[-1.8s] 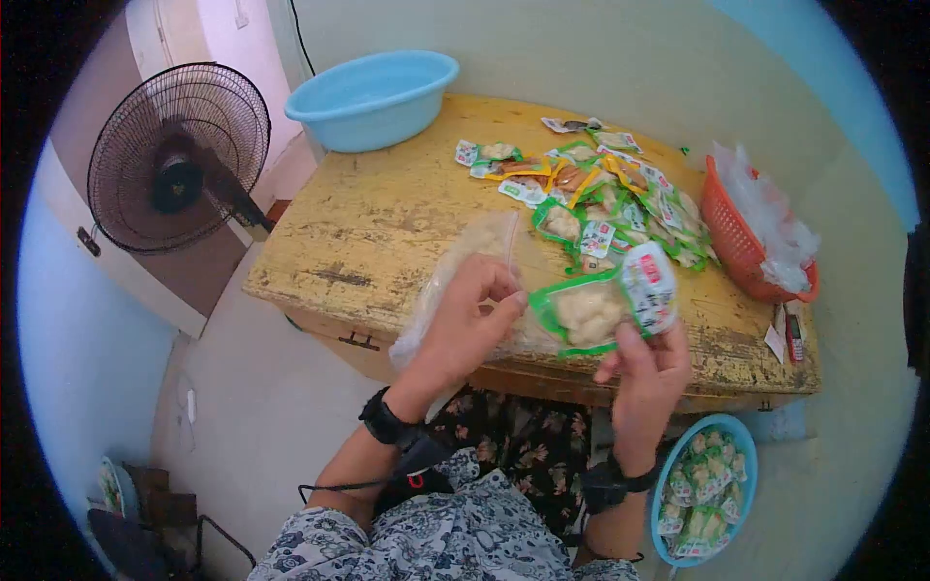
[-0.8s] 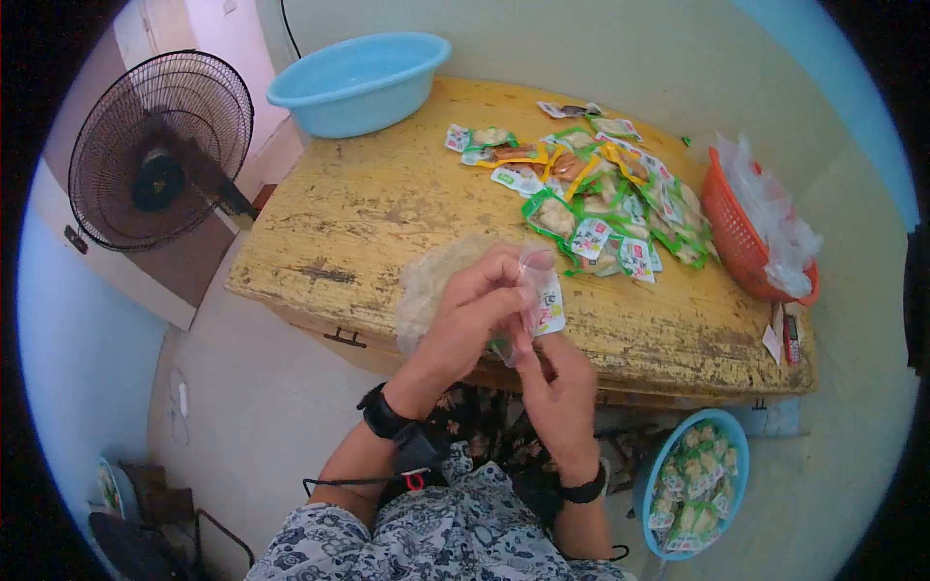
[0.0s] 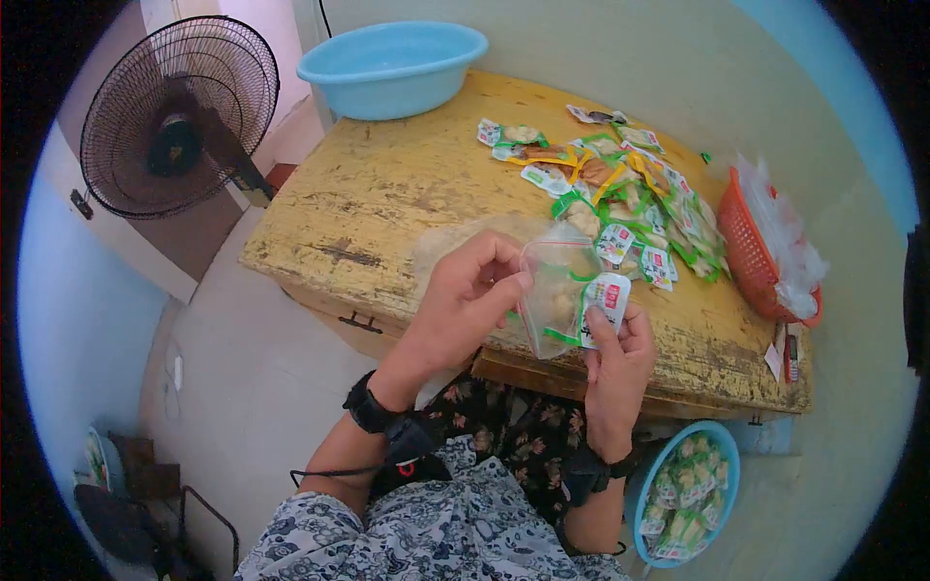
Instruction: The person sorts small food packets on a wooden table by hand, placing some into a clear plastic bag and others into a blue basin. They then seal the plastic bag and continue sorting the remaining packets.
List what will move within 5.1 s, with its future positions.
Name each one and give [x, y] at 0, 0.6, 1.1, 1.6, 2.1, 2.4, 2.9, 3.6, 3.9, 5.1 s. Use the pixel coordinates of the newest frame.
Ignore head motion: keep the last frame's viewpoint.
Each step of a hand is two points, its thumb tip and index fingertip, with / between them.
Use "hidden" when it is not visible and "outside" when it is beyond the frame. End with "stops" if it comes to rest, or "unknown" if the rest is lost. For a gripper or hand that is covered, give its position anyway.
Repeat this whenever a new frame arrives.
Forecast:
clear plastic zip bag: [501, 276] [464, 297] [495, 279] [496, 196] [513, 252] [516, 257] [515, 271] [540, 273] [540, 273] [548, 294]
green-edged snack packet: [578, 305] [499, 328] [465, 290] [410, 232] [464, 250] [488, 245] [482, 260] [513, 276] stops
green-edged snack packet: [652, 248] [652, 248] [652, 248] [652, 248] [652, 248] [652, 248] [658, 254] [677, 304] [629, 365] [605, 349]
left hand: [523, 276]/[522, 278] [539, 289]/[540, 287] [448, 221]/[461, 217] [451, 90]/[482, 98] [449, 207]/[452, 189] [471, 233]/[466, 224] [468, 252]/[461, 227] [521, 276]/[522, 225] [616, 366]/[626, 279] [589, 372]/[595, 361]
right hand: [593, 305]/[598, 304] [553, 323]/[548, 306] [536, 312]/[531, 300] [554, 231]/[552, 214] [592, 293]/[589, 288] [546, 310]/[556, 310] [658, 285]/[663, 262] [710, 323]/[711, 315] [677, 372]/[681, 356] [632, 354]/[627, 337]

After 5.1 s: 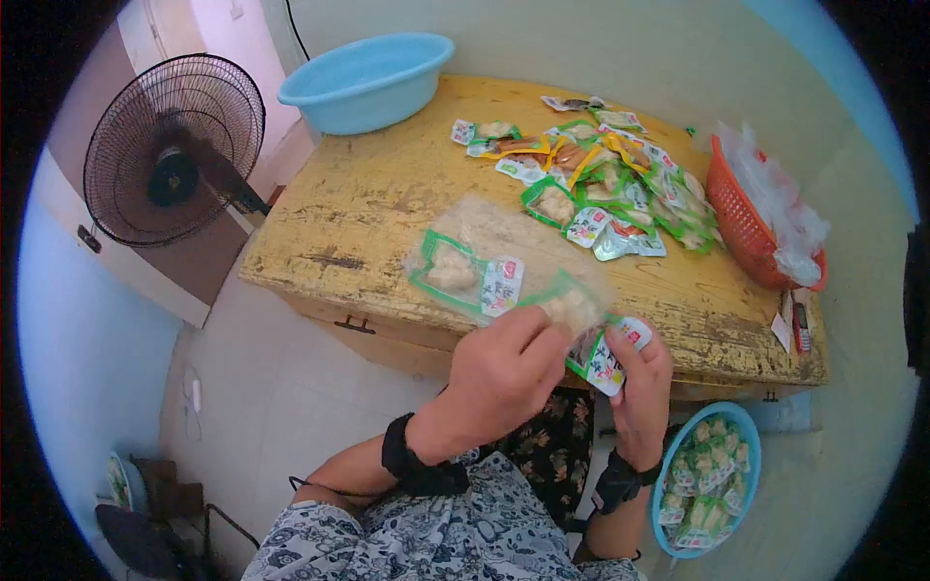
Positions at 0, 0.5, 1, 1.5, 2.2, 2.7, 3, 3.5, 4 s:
clear plastic zip bag: [506, 273] [514, 283] [517, 272] [512, 269] [519, 268] stops
green-edged snack packet: [465, 275] [473, 292] [486, 282] [491, 278] [500, 283] [503, 286] [504, 288] [507, 291] [475, 282]
green-edged snack packet: [589, 330] [535, 270] [530, 246] [517, 236] [492, 230] [493, 229] [492, 228] [497, 233] [506, 237]
green-edged snack packet: [565, 212] [565, 212] [565, 212] [565, 212] [565, 212] [564, 205] [568, 210] [641, 260] [656, 324]
left hand: [560, 350]/[563, 337] [580, 385]/[598, 358] [467, 296]/[449, 225] [452, 283]/[444, 211] [514, 309]/[519, 264] [515, 311]/[520, 266] [515, 312]/[519, 268] [515, 311]/[521, 262] [600, 336]/[581, 291]
right hand: [611, 331]/[606, 314] [553, 301]/[560, 257] [558, 283]/[590, 238] [559, 269]/[578, 255] [627, 244]/[622, 232] [583, 232]/[606, 221] [583, 233]/[604, 222] [671, 269]/[676, 271] [685, 343]/[689, 347]

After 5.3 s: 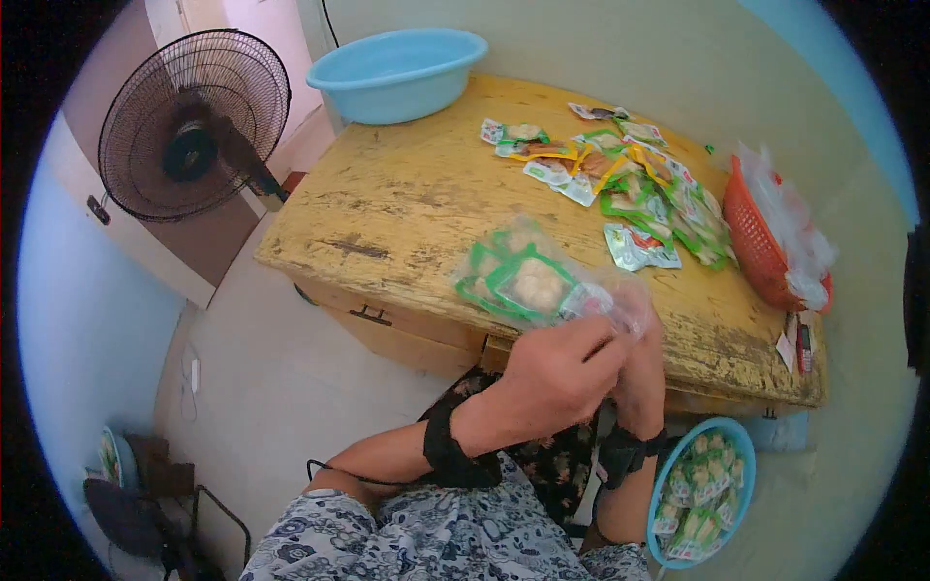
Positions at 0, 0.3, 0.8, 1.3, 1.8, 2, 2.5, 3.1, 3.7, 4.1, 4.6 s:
clear plastic zip bag: [545, 283] [525, 276] [537, 275] [552, 280] [549, 274] [541, 272] [550, 275] [554, 288] [554, 288] [554, 288] [568, 285]
green-edged snack packet: [482, 283] [462, 279] hidden hidden hidden hidden hidden hidden hidden hidden hidden
green-edged snack packet: [549, 290] [509, 269] [514, 279] [516, 281] [513, 281] [517, 283] [518, 283] [512, 284] [512, 284] [512, 284] [526, 285]
green-edged snack packet: [514, 132] [514, 132] [514, 132] [514, 132] [514, 132] [514, 132] [527, 136] [619, 280] [622, 351] [707, 378] [655, 349]
left hand: [610, 363]/[631, 342] [562, 327]/[571, 296] [511, 270]/[498, 219] [508, 279]/[499, 244] [505, 278]/[495, 244] [507, 281]/[498, 244] [504, 277]/[495, 241] [517, 299]/[502, 226] [635, 380]/[617, 307] [632, 371]/[645, 304] [617, 329]/[619, 319]
right hand: [592, 301]/[598, 287] [558, 295]/[558, 297] [543, 276]/[553, 271] [661, 251]/[657, 250] [572, 152]/[573, 144] [544, 138]/[545, 121] [540, 142]/[553, 140] [676, 281]/[661, 248] [635, 440]/[671, 366] [719, 395]/[720, 394] [677, 351]/[676, 354]

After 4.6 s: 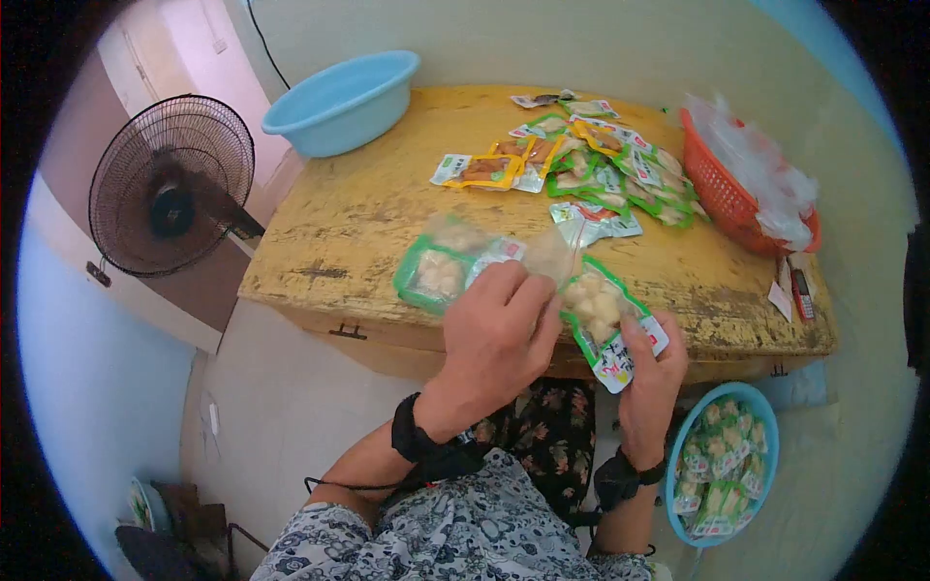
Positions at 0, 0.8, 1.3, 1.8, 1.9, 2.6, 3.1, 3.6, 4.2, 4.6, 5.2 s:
clear plastic zip bag: [487, 269] [448, 268] [473, 268] [507, 264] [506, 260] [508, 270] [475, 217] [457, 205] [495, 209] [503, 225] [511, 244]
green-edged snack packet: [448, 276] [419, 277] [437, 287] [479, 292] [478, 289] [482, 287] [453, 261] [449, 244] [474, 245] [475, 253] [474, 262]
green-edged snack packet: [607, 320] [579, 298] [505, 248] [518, 245] [516, 242] [494, 240] [446, 211] [485, 227] [526, 238] [534, 258] [546, 284]
left hand: [549, 304]/[547, 293] [535, 299]/[534, 284] [563, 344]/[564, 327] [479, 303]/[468, 274] [476, 309]/[468, 281] [469, 311]/[468, 286] [457, 319]/[448, 272] [474, 278]/[398, 187] [508, 282]/[494, 242] [506, 298]/[493, 242] [516, 313]/[504, 255]
right hand: [629, 317]/[631, 321] [574, 293]/[583, 289] [524, 279]/[537, 248] [537, 267]/[569, 224] [533, 260]/[569, 220] [599, 258]/[632, 220] [516, 164]/[503, 78] [501, 155]/[467, 86] [569, 244]/[622, 164] [545, 293]/[563, 243] [543, 322]/[553, 251]

